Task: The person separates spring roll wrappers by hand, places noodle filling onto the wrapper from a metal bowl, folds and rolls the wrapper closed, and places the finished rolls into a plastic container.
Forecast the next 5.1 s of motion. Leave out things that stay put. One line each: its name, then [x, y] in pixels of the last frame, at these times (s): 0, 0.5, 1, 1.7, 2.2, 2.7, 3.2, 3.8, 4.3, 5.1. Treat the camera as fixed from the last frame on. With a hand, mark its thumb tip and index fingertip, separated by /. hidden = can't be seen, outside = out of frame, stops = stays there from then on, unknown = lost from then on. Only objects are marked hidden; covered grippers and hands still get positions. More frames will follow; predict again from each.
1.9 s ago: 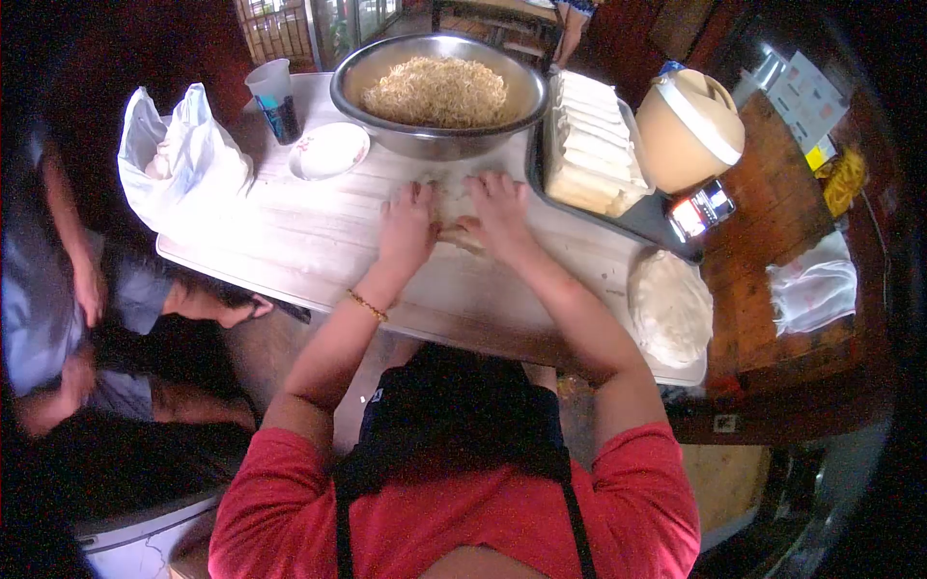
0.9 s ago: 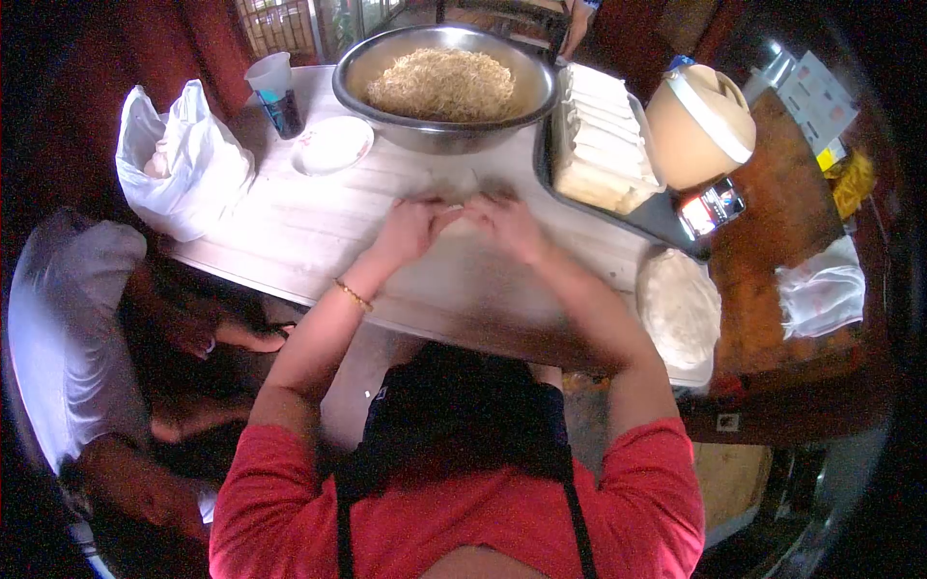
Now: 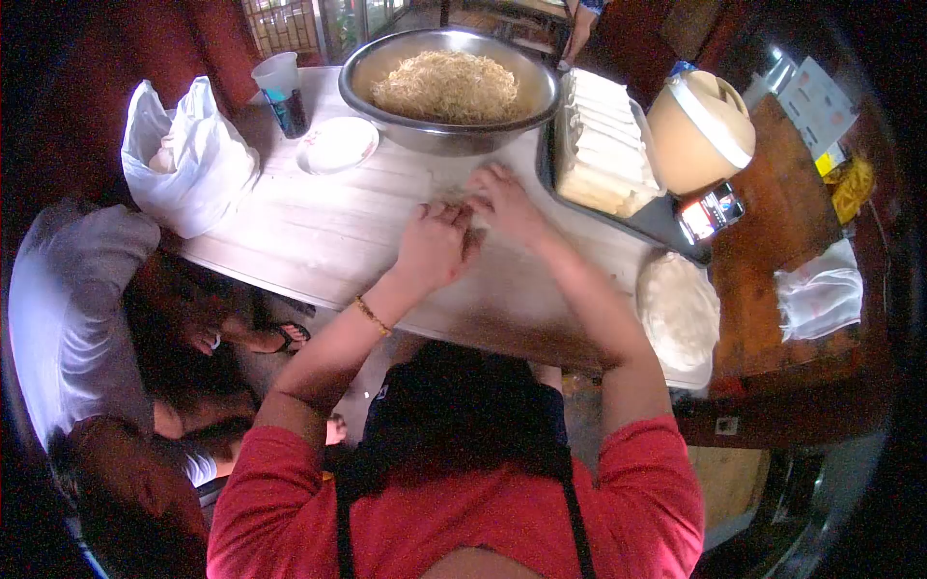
spring roll (pale wrapper with noodle filling): [463, 214] [463, 213] [466, 208] [467, 197] [456, 185] [447, 181] [326, 151] [331, 141] [384, 171] [505, 312]
left hand: [476, 235]/[466, 209] [465, 232]/[460, 211] [452, 211]/[455, 195] [456, 193]/[442, 189] [451, 189]/[444, 158] [337, 228]/[305, 198] [326, 229]/[300, 201] [322, 231]/[302, 207] [328, 230]/[314, 210] [489, 314]/[501, 295]
right hand: [468, 200]/[469, 183] [479, 227]/[473, 198] [478, 213]/[469, 197] [474, 192]/[472, 184] [464, 193]/[465, 170] [445, 190]/[453, 168] [314, 163]/[334, 144] [322, 150]/[336, 133] [382, 169]/[405, 155] [522, 335]/[513, 305]

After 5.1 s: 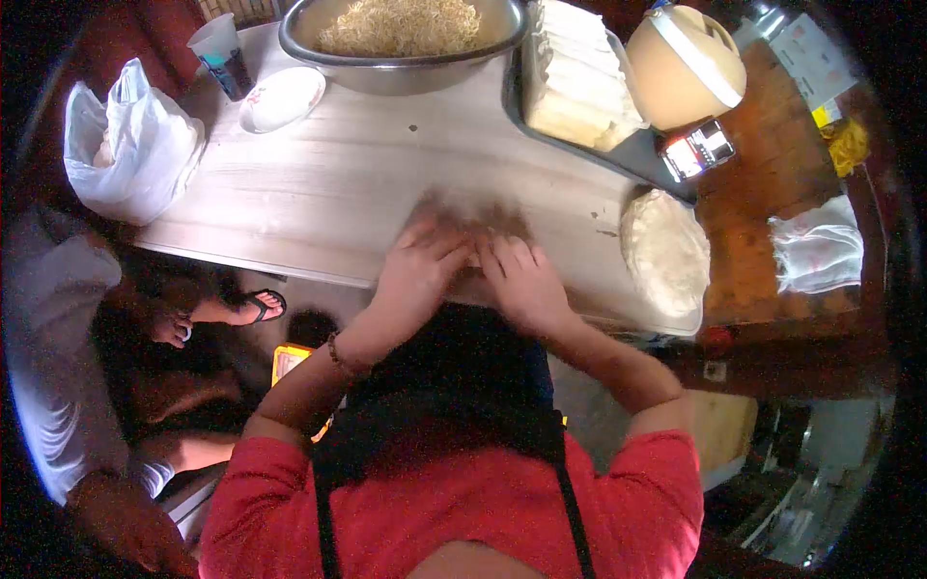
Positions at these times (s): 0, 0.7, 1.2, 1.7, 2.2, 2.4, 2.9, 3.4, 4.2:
spring roll (pale wrapper with noodle filling): [474, 259] [481, 230] [484, 230] [479, 264] [478, 226] [475, 218] [484, 196] [634, 48] [622, 50]
left hand: [455, 263]/[467, 240] [468, 220]/[470, 199] [473, 213]/[473, 204] [473, 248]/[471, 243] [440, 234]/[453, 198] [439, 224]/[451, 187] [469, 134]/[470, 103] stops
right hand: [495, 283]/[483, 251] [480, 243]/[495, 195] [490, 234]/[493, 217] [489, 266]/[491, 249] [498, 183]/[500, 176] [488, 224]/[489, 207] [496, 195]/[487, 178] [640, 51]/[639, 34] [607, 23]/[618, 24]

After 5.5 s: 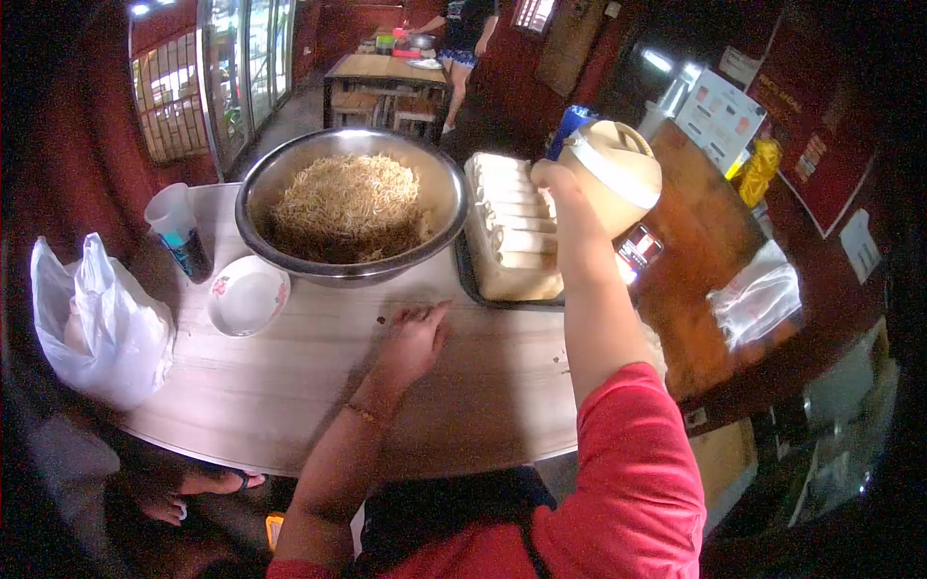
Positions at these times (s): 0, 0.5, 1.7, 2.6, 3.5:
right hand: [532, 172]/[529, 170] [629, 326]/[627, 321] [626, 396]/[630, 383] [632, 402]/[637, 388] [632, 404]/[641, 391]

